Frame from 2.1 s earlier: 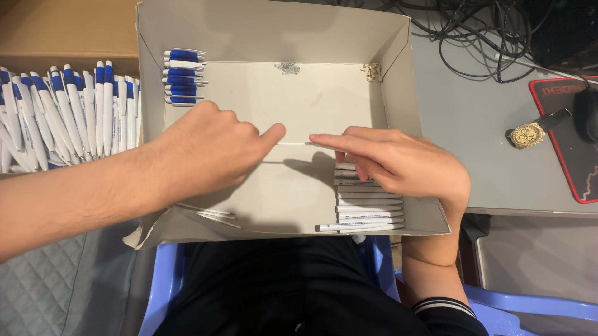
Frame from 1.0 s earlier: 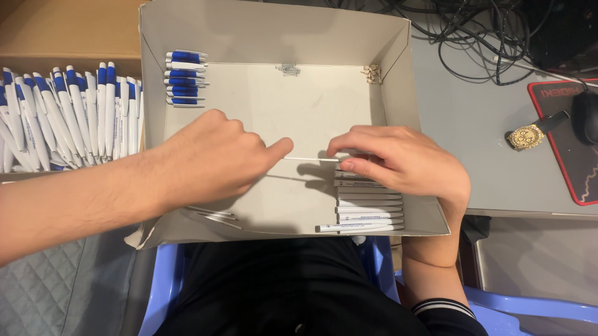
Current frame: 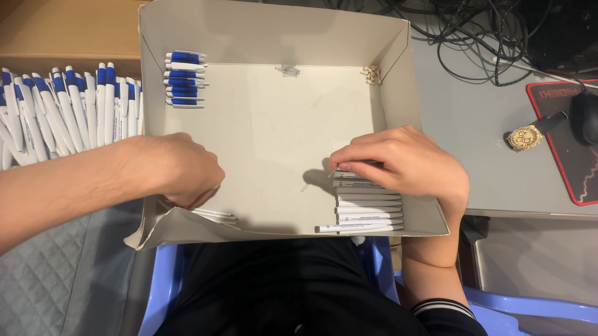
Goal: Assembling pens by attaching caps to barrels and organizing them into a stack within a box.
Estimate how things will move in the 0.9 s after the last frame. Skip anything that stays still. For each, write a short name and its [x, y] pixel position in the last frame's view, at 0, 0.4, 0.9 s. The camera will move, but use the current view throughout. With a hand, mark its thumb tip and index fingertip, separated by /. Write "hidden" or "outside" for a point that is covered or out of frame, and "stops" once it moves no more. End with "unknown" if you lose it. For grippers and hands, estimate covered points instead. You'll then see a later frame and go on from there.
left hand: [169, 179]/[184, 189] [314, 190]/[291, 167] [286, 114]/[281, 120]
right hand: [347, 162]/[332, 169] [347, 160]/[335, 164] [352, 161]/[335, 156]

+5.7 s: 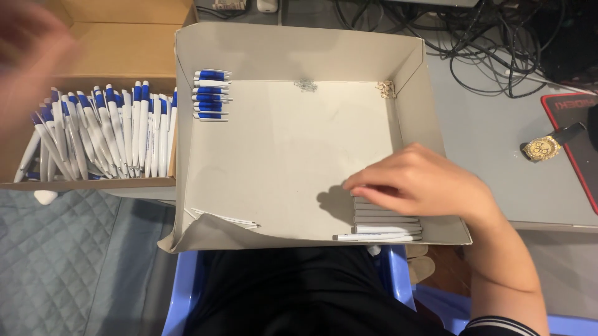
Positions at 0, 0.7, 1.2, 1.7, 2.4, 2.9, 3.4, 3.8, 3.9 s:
white printed pen barrel: hidden [151, 140] [144, 119] [242, 98] [340, 166] stops
blue pen cap with white clip: hidden [147, 96] [131, 74] [180, 100] [284, 166] [290, 169] [291, 174] stops
left hand: [94, 56]/[83, 48] [161, 108]/[153, 104] [121, 83]/[128, 57] [176, 108]/[141, 87] [286, 177]/[282, 161] [285, 180]/[294, 167] [283, 182]/[298, 174] [282, 180]/[304, 171] [282, 181]/[304, 172]
right hand: [359, 192]/[346, 188] [363, 196]/[349, 190] [365, 191]/[352, 187] [367, 179]/[353, 156] [366, 171]/[379, 189] [376, 156]/[390, 194] [374, 159]/[383, 189] stops

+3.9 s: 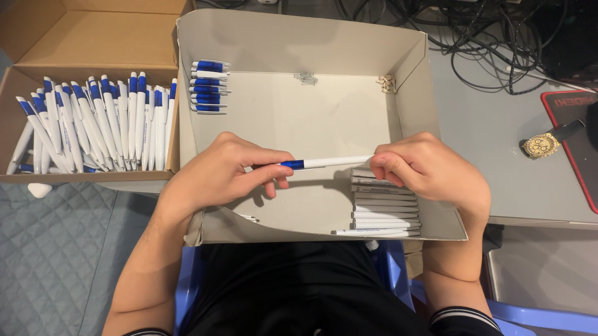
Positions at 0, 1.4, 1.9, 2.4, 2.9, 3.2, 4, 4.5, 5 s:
left hand: [282, 173]/[304, 164] [292, 173]/[302, 158] [289, 169]/[303, 163] [289, 167]/[305, 161] [287, 163]/[302, 155] [286, 169]/[301, 149] [284, 165]/[298, 157] [282, 163]/[296, 163] [281, 158]/[286, 177]
right hand: [373, 151]/[383, 181] [377, 147]/[382, 173] [374, 148]/[382, 173] [374, 147]/[380, 172] [374, 147]/[377, 170] [377, 145]/[380, 170] [376, 149]/[373, 166] [377, 154]/[368, 159] [375, 161]/[367, 155]

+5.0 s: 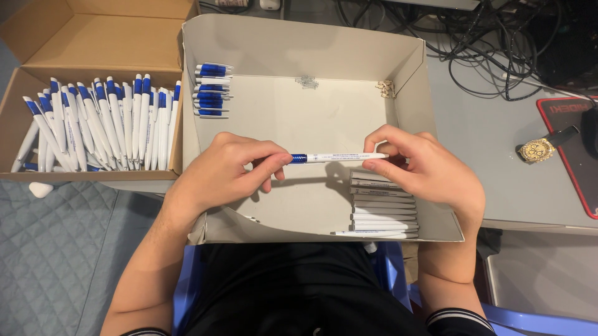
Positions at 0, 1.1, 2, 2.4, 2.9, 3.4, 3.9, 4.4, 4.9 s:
left hand: [283, 158]/[287, 177] [287, 166]/[297, 156] [289, 164]/[299, 156] [288, 168]/[297, 153] [285, 161]/[295, 160] [287, 160]/[296, 164] [288, 167]/[293, 153] [286, 161]/[291, 165] [289, 174]/[296, 151]
right hand: [374, 162]/[367, 157] [378, 151]/[371, 168] [378, 157]/[365, 160] [379, 147]/[374, 169] [379, 160]/[365, 160] [376, 158]/[359, 161] [376, 154]/[367, 170] [375, 165]/[359, 159] [376, 156]/[361, 164]

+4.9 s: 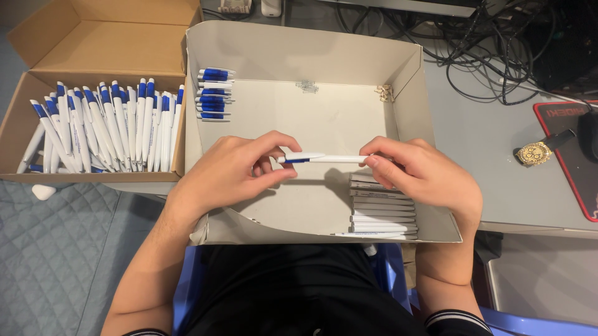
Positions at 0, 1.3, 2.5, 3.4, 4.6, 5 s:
white printed pen barrel: [346, 159] [350, 151] [346, 169] [346, 173] [348, 159] [353, 159]
blue pen cap with white clip: [297, 159] [285, 139] [392, 77] hidden [215, 74] [215, 74]
thin white ink refill: hidden [308, 141] [305, 170] [305, 175] [308, 153] [315, 156]
left hand: [289, 176]/[296, 153] [280, 142]/[287, 130] [367, 67]/[375, 74] [233, 67]/[244, 77] [299, 163]/[301, 144] [317, 156]/[305, 161]
right hand: [375, 158]/[359, 166] [378, 163]/[361, 157] [367, 173]/[363, 168] [366, 175]/[362, 173] [368, 167]/[364, 162] [368, 168]/[365, 164]

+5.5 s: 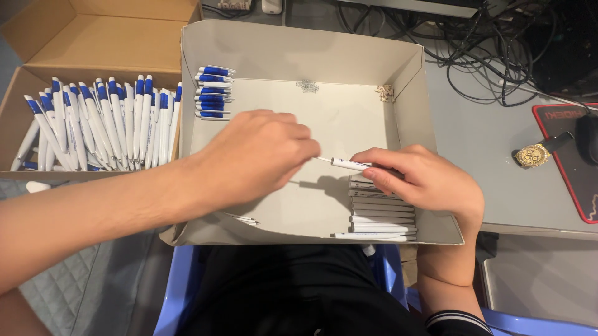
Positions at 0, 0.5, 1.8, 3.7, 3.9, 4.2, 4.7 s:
white printed pen barrel: [363, 167] [363, 160] [363, 169] [370, 179] stops
thin white ink refill: [324, 160] [288, 149] hidden hidden hidden hidden hidden
left hand: [300, 152]/[299, 161] [240, 139]/[226, 153] [321, 173]/[320, 171] [223, 37]/[220, 47] [102, 27]/[101, 36] [144, 72]/[116, 73] [161, 86]/[134, 96]
right hand: [369, 172]/[351, 166] [373, 167]/[357, 162] [368, 171]/[347, 173] [386, 214]/[389, 212] [385, 216]/[395, 217] [380, 218]/[391, 217] [383, 206]/[387, 211]

